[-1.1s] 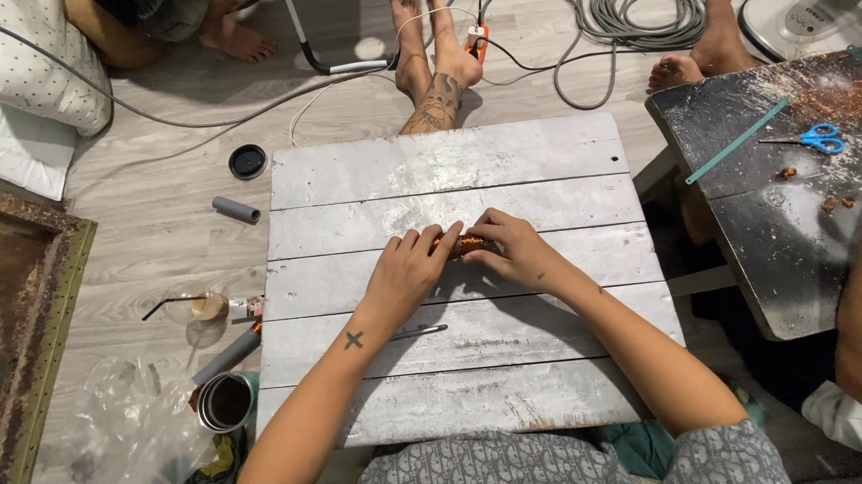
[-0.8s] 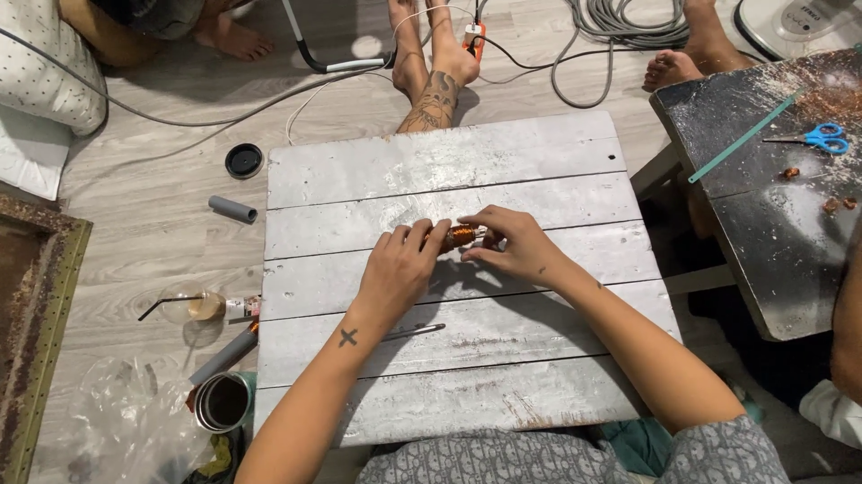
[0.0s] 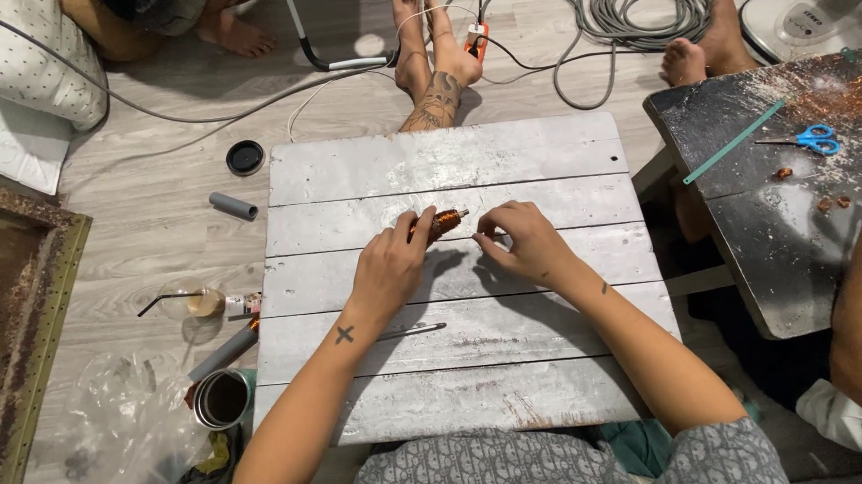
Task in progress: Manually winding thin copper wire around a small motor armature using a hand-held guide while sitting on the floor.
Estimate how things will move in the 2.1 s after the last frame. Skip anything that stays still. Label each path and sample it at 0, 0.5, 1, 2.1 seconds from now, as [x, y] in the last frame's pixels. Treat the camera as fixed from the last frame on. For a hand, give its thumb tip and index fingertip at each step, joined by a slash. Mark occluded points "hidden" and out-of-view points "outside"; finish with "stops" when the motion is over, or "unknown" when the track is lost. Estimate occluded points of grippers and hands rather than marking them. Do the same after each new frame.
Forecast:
copper-wound motor armature: [436, 226] [433, 225] [439, 231] [415, 219]
left hand: [428, 240]/[430, 205] [422, 236]/[446, 205] [425, 242]/[454, 212] [424, 236]/[419, 187]
right hand: [479, 239]/[480, 232] [509, 203]/[526, 216] [462, 240]/[477, 176] [470, 249]/[481, 277]

